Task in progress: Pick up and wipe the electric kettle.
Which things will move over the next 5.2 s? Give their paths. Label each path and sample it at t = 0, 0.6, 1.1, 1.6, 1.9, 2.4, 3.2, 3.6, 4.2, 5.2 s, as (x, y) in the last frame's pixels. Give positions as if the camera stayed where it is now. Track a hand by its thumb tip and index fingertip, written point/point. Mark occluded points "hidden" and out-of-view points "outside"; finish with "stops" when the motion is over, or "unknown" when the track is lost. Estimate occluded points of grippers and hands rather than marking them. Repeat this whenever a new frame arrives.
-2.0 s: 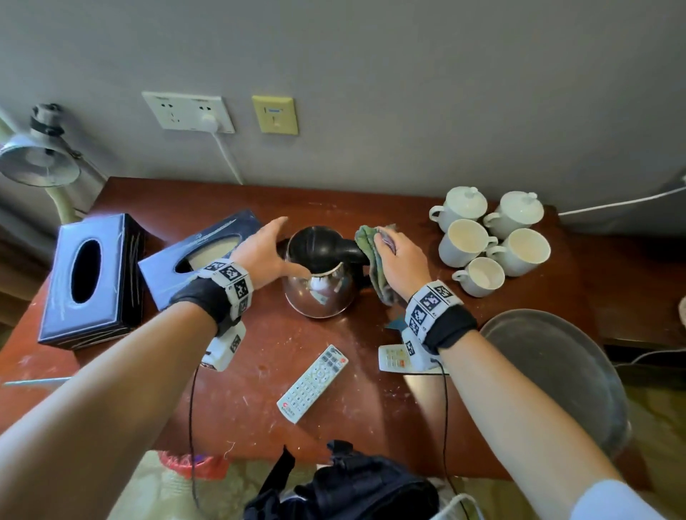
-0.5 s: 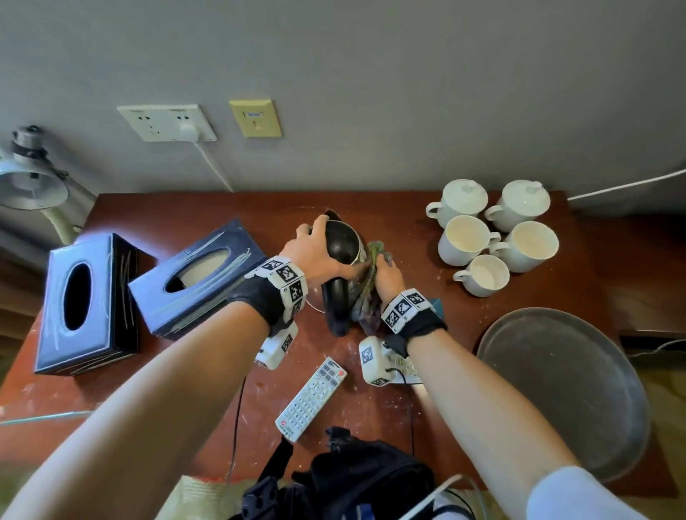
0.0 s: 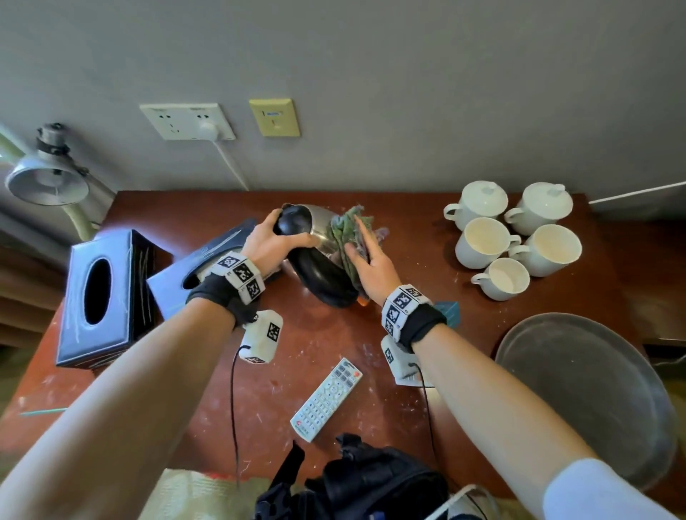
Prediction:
steel electric kettle with black handle: (319, 251) (310, 252) (309, 253) (298, 247) (307, 260) (315, 262) (355, 278) (358, 298) (352, 313) (333, 288)
green and purple cloth: (348, 238) (344, 229) (337, 227) (335, 222) (338, 224) (333, 233) (384, 257) (401, 253) (386, 291) (370, 250)
left hand: (321, 237)/(281, 209) (307, 243)/(270, 215) (309, 240)/(273, 213) (294, 236)/(262, 216) (303, 260)/(275, 226) (317, 260)/(293, 216) (369, 285)/(348, 223) (349, 315)/(350, 245) (364, 322)/(337, 253) (340, 283)/(312, 236)
right hand: (345, 244)/(354, 215) (342, 223)/(347, 211) (330, 227)/(333, 203) (331, 211)/(338, 204) (338, 212)/(338, 212) (339, 220)/(344, 206) (389, 236)/(391, 235) (413, 231)/(407, 231) (383, 265)/(382, 275) (379, 232)/(370, 227)

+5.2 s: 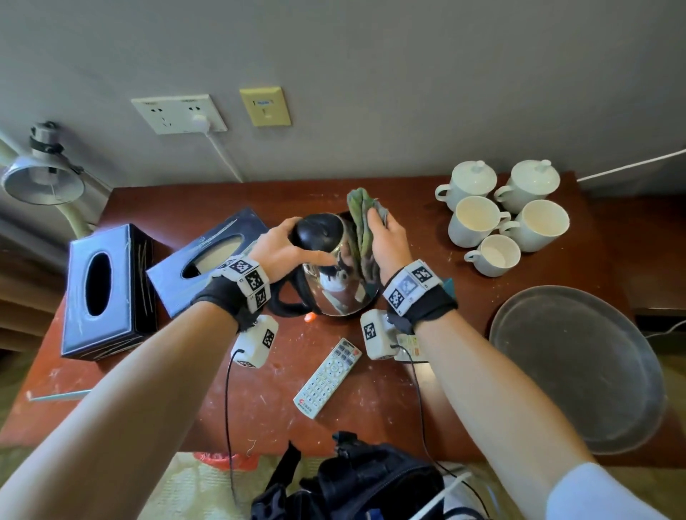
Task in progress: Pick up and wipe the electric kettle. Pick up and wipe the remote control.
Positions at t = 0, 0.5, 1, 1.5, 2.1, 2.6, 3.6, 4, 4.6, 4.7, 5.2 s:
steel electric kettle with black handle: (329, 266) (333, 284) (332, 284) (332, 283) (365, 247) (406, 206) (408, 187) stops
green and purple cloth: (363, 229) (341, 233) (340, 236) (380, 266) (416, 242) (478, 232) (464, 234) (389, 270) (297, 316) (287, 312) (328, 303)
left hand: (336, 261)/(307, 218) (332, 297)/(310, 242) (333, 297)/(310, 244) (305, 296)/(297, 246) (364, 257)/(337, 234) (415, 215)/(385, 195) (387, 222)/(367, 204) (315, 274)/(300, 261) (221, 359)/(194, 335) (218, 354)/(189, 329) (315, 378)/(301, 340)
right hand: (371, 211)/(363, 208) (343, 232)/(339, 222) (335, 224)/(335, 225) (377, 239)/(377, 250) (428, 205)/(420, 221) (492, 197)/(485, 209) (471, 201)/(464, 211) (387, 232)/(383, 240) (286, 284)/(292, 301) (279, 279)/(285, 300) (324, 273)/(330, 288)

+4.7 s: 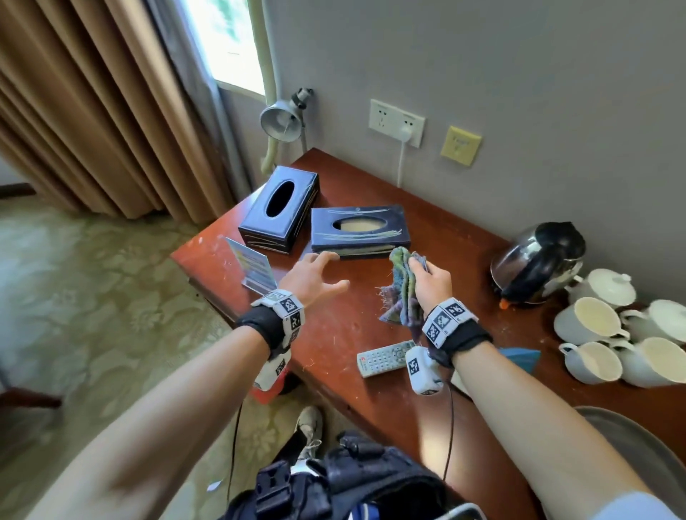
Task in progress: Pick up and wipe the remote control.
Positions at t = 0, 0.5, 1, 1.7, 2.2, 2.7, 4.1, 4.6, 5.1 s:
green and purple cloth: (402, 286) (429, 302) (480, 336) (511, 296) (534, 295) (554, 299) (531, 332) (529, 306) (516, 311)
long gray TV remote: (386, 358) (386, 358) (400, 350) (500, 300) (521, 300) (532, 315) (518, 269) (524, 284) (509, 265)
left hand: (349, 280)/(337, 255) (387, 348)/(389, 318) (400, 369)/(393, 341) (500, 313)/(503, 269) (516, 319)/(526, 269) (527, 341)/(541, 283) (536, 295)/(511, 235) (525, 310)/(527, 259) (502, 282)/(512, 250)
right hand: (411, 260)/(406, 277) (441, 278)/(437, 293) (497, 311)/(488, 313) (521, 283)/(519, 270) (547, 276)/(540, 267) (565, 272)/(575, 252) (549, 303)/(544, 295) (540, 279)/(548, 260) (522, 283)/(520, 270)

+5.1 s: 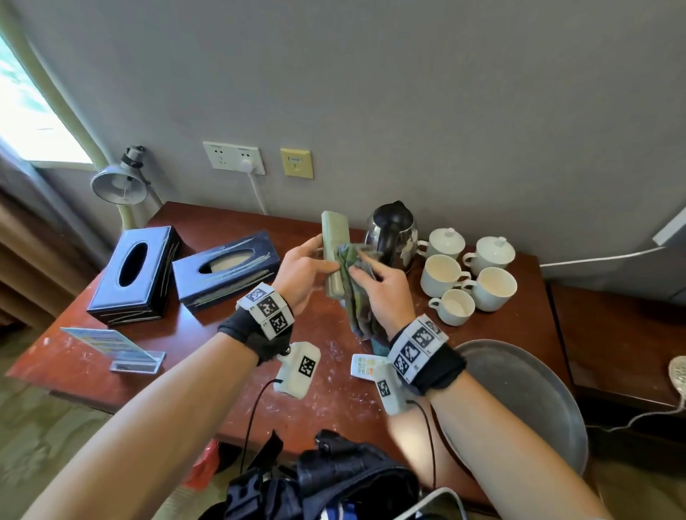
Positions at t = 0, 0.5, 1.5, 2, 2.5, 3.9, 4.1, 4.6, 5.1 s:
green and purple cloth: (357, 289) (354, 275) (376, 295) (378, 273) (371, 274) (437, 291) (430, 295) (421, 312) (419, 335)
long gray TV remote: (337, 253) (327, 250) (351, 269) (357, 269) (352, 249) (407, 280) (402, 278) (382, 282) (357, 287)
left hand: (335, 269)/(338, 239) (330, 264)/(331, 237) (358, 278)/(355, 269) (370, 288)/(351, 259) (360, 270)/(349, 248) (384, 288)/(398, 266) (377, 291)/(396, 270) (382, 299)/(382, 285) (354, 313)/(362, 290)
right hand: (349, 264)/(350, 254) (349, 253)/(345, 244) (378, 268)/(375, 257) (373, 245)/(374, 227) (365, 245)/(361, 237) (440, 255)/(436, 256) (440, 253)/(429, 260) (418, 284)/(425, 287) (420, 312)/(427, 313)

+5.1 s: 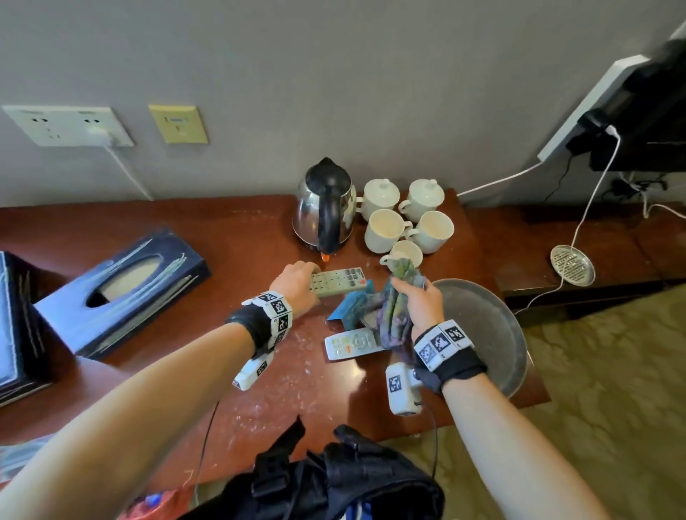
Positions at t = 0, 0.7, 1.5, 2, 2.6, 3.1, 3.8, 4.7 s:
green and purple cloth: (393, 303) (394, 319) (406, 313) (423, 320) (383, 286) (356, 258) (337, 262) (339, 252)
long gray TV remote: (333, 282) (316, 277) (305, 275) stops
small blue sign card: (349, 307) (349, 307) (355, 304) (366, 293) (362, 261) (343, 245) (321, 258) (308, 256)
left hand: (317, 298)/(317, 270) (297, 281)/(303, 260) (333, 323)/(347, 292) (348, 301)/(357, 282) (355, 268)/(364, 248) (338, 255)/(355, 241) (311, 256)/(330, 240) (294, 251)/(312, 235)
right hand: (389, 281)/(395, 279) (388, 299)/(393, 296) (402, 289)/(407, 288) (421, 296)/(423, 296) (377, 265)/(380, 251) (344, 260)/(346, 236) (331, 240)/(334, 229) (338, 225)/(339, 218)

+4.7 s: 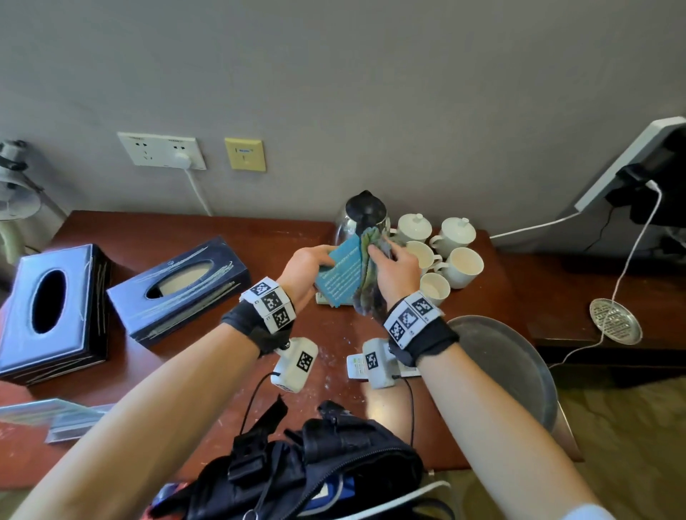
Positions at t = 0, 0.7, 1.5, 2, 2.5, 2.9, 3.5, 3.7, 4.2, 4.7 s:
green and purple cloth: (370, 271) (386, 273) (349, 271) (372, 299) (400, 317) (445, 353) (494, 347) (491, 345) (489, 346) (471, 349)
small blue sign card: (341, 272) (354, 266) (333, 269) (339, 272) (364, 301) (398, 315) (433, 306) (432, 309) (447, 308) (446, 314)
left hand: (329, 264)/(346, 252) (344, 263)/(338, 262) (335, 252)/(352, 256) (316, 258)/(332, 264) (348, 297)/(352, 283) (383, 309)/(383, 303) (414, 303)/(411, 298) (414, 304)/(412, 299) (430, 305)/(429, 298) (404, 337)/(399, 320)
right hand: (371, 246)/(373, 241) (375, 256)/(381, 247) (340, 258)/(348, 234) (373, 267)/(369, 270) (399, 289)/(398, 287) (452, 324)/(456, 323) (502, 322)/(498, 324) (498, 322)/(496, 323) (494, 323)/(492, 322) (471, 326)/(469, 326)

